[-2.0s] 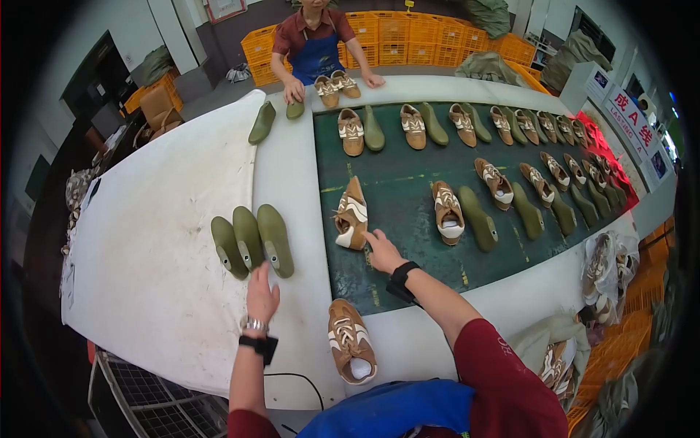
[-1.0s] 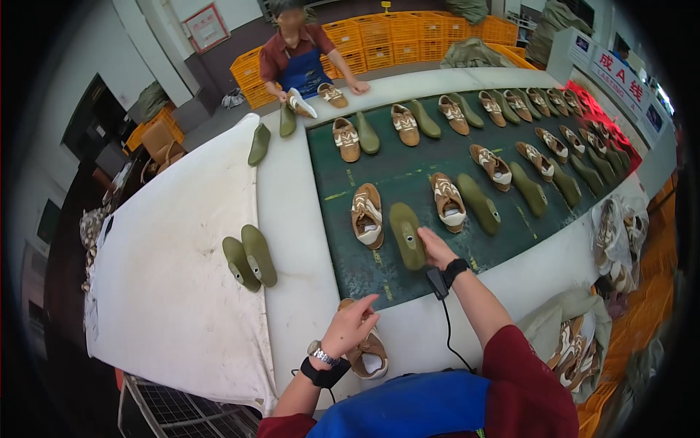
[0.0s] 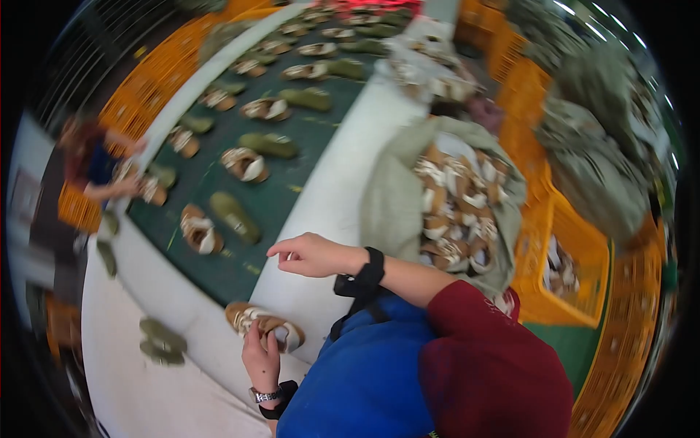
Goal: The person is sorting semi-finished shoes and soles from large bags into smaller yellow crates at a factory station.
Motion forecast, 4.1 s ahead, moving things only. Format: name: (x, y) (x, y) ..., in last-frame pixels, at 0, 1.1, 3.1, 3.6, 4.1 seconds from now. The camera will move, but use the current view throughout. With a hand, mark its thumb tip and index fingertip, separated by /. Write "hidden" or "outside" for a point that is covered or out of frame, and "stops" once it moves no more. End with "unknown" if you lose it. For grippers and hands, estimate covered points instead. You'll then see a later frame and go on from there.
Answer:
brown sneaker with white stripes: hidden hidden (434, 244) (454, 233) hidden
brown sneaker with white stripes: hidden (460, 190) (460, 190) (460, 190) (439, 214)
green woven sack of shoes: (443, 208) (468, 197) hidden (476, 213) (474, 208)
left hand: (273, 335)/(259, 322) (357, 255)/(359, 237) unknown
right hand: (284, 266)/(274, 254) (438, 277)/(428, 251) (447, 253)/(442, 248) (430, 253)/(426, 240) (429, 220)/(431, 227)

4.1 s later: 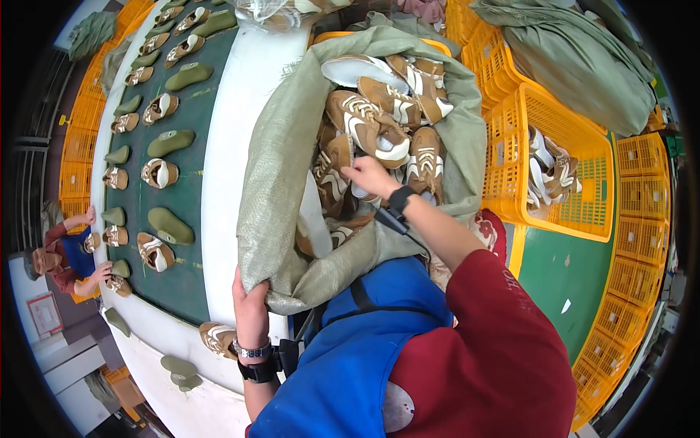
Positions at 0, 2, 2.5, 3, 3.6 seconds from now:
brown sneaker with white stripes: hidden (392, 197) (398, 188) (321, 226) (220, 350)
brown sneaker with white stripes: (332, 175) (325, 197) stops
left hand: (264, 284)/(257, 254) (248, 280)/(240, 249) (255, 285)/(247, 255) (247, 293)/(225, 264) (232, 348)/(226, 346)
right hand: (342, 170)/(351, 174) (428, 203)/(428, 181) (441, 144)/(433, 133) (323, 143)/(319, 140) (246, 361)/(216, 351)

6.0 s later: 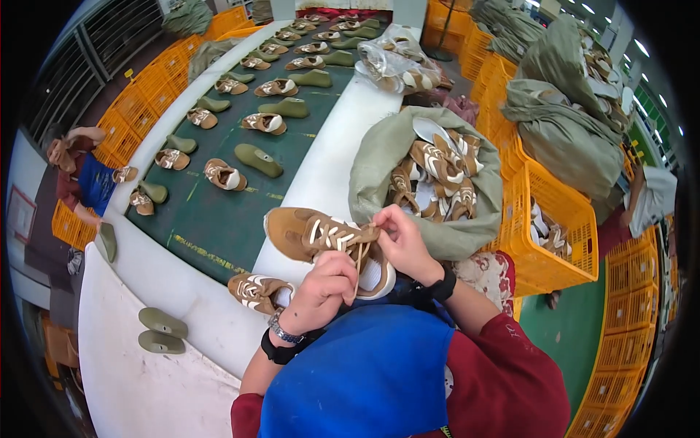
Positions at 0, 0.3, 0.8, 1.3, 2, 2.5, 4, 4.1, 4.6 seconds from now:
brown sneaker with white stripes: (330, 246) (327, 235) (328, 213) (282, 223) (266, 306) (299, 355) (275, 292) (257, 261) (215, 204)
left hand: (342, 286)/(347, 291) (337, 248)/(329, 237) (334, 238)/(332, 238) (287, 244)/(272, 229) (271, 299)/(251, 297) (290, 361)/(276, 368) (282, 304)/(263, 301) (276, 277)/(243, 276) (259, 307)/(237, 306)
right hand: (374, 237)/(374, 226) (354, 237)/(351, 226) (343, 202)/(339, 198) (309, 226)/(289, 217) (284, 294)/(279, 281) (301, 336)/(291, 325) (287, 276)/(266, 280) (276, 251)/(255, 250) (224, 196)/(213, 190)

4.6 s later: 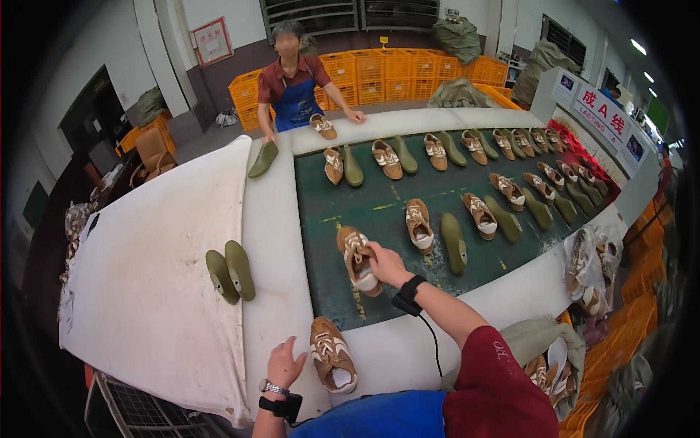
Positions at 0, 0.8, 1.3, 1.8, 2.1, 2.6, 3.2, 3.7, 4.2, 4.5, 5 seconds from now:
green shoe last: (240, 269) (240, 269) (240, 269) (281, 279) (309, 284) (362, 293) (402, 248) (400, 252) (409, 251) stops
green shoe last: (222, 276) (222, 276) (222, 276) (222, 276) (222, 276) (222, 276) (222, 276) (220, 274) (250, 274) (333, 270) (344, 270)
left hand: (305, 356)/(293, 337) (276, 366)/(254, 353) (276, 361)/(254, 346) (238, 287)/(223, 268) (248, 285)/(234, 273) (356, 344)/(356, 313) (322, 356)/(321, 335) (230, 287)/(215, 266) (256, 289)/(244, 271) (334, 286)/(329, 265) (320, 367)/(313, 339)
right hand: (372, 259)/(369, 245) (336, 307)/(335, 302) (358, 361)/(345, 343) (359, 356)/(354, 347) (345, 339)/(344, 336) (389, 299)/(374, 291) (399, 269)/(412, 249) (410, 279)/(416, 256) (429, 329)/(432, 312) (424, 324)/(428, 309) (423, 318)/(426, 304)

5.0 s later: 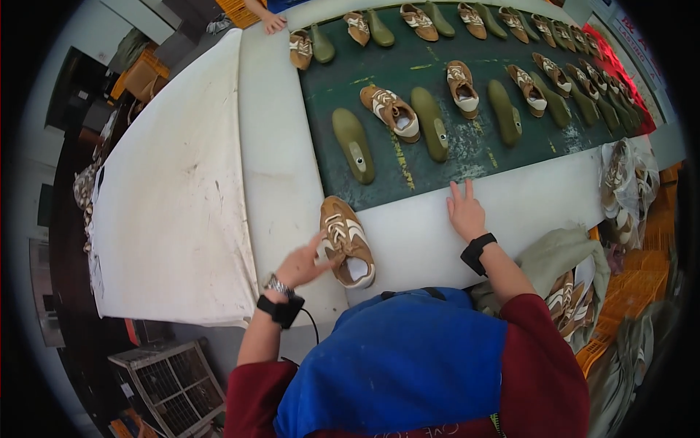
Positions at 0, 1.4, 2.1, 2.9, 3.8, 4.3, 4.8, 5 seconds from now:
green woven sack of shoes: (558, 287) (558, 287) (528, 317) (550, 328) (551, 341) (558, 436) outside outside
left hand: (332, 263)/(323, 230) (366, 292)/(381, 263) (504, 288)/(511, 248) (498, 234)/(511, 220) (484, 379)/(508, 375) (452, 283)/(462, 275) (488, 290)/(496, 282) (495, 295)/(503, 287)
right hand: (448, 202)/(452, 185) (410, 255)/(406, 236) (509, 384)/(506, 383) (541, 402)/(547, 395) (529, 360)/(527, 345) unknown

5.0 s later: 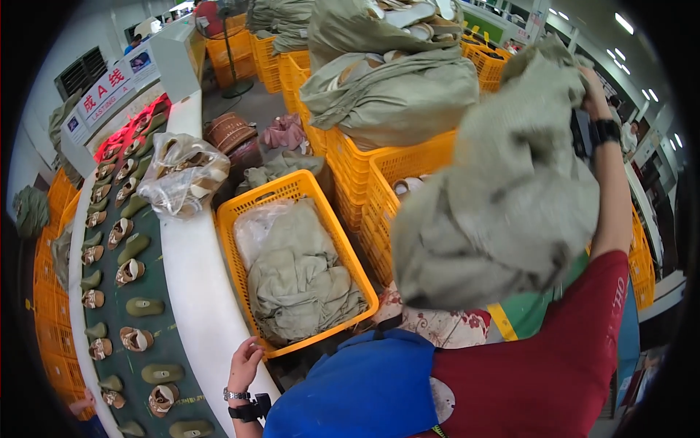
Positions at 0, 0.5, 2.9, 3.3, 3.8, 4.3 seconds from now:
green woven sack of shoes: (498, 192) (467, 148) (445, 179) stops
empty green woven sack: (301, 276) (301, 276) (292, 273) (300, 287) (258, 235) (264, 261)
left hand: (260, 351)/(257, 338) (261, 349)/(257, 336) (303, 401)/(291, 391) (283, 295)/(270, 285) (149, 92)/(169, 82) (98, 248)/(101, 240)
right hand: (572, 65)/(565, 64) (544, 117)/(539, 110) (304, 260)/(302, 262) (315, 353)/(313, 355) (325, 238)/(322, 231) (323, 195)/(319, 192)

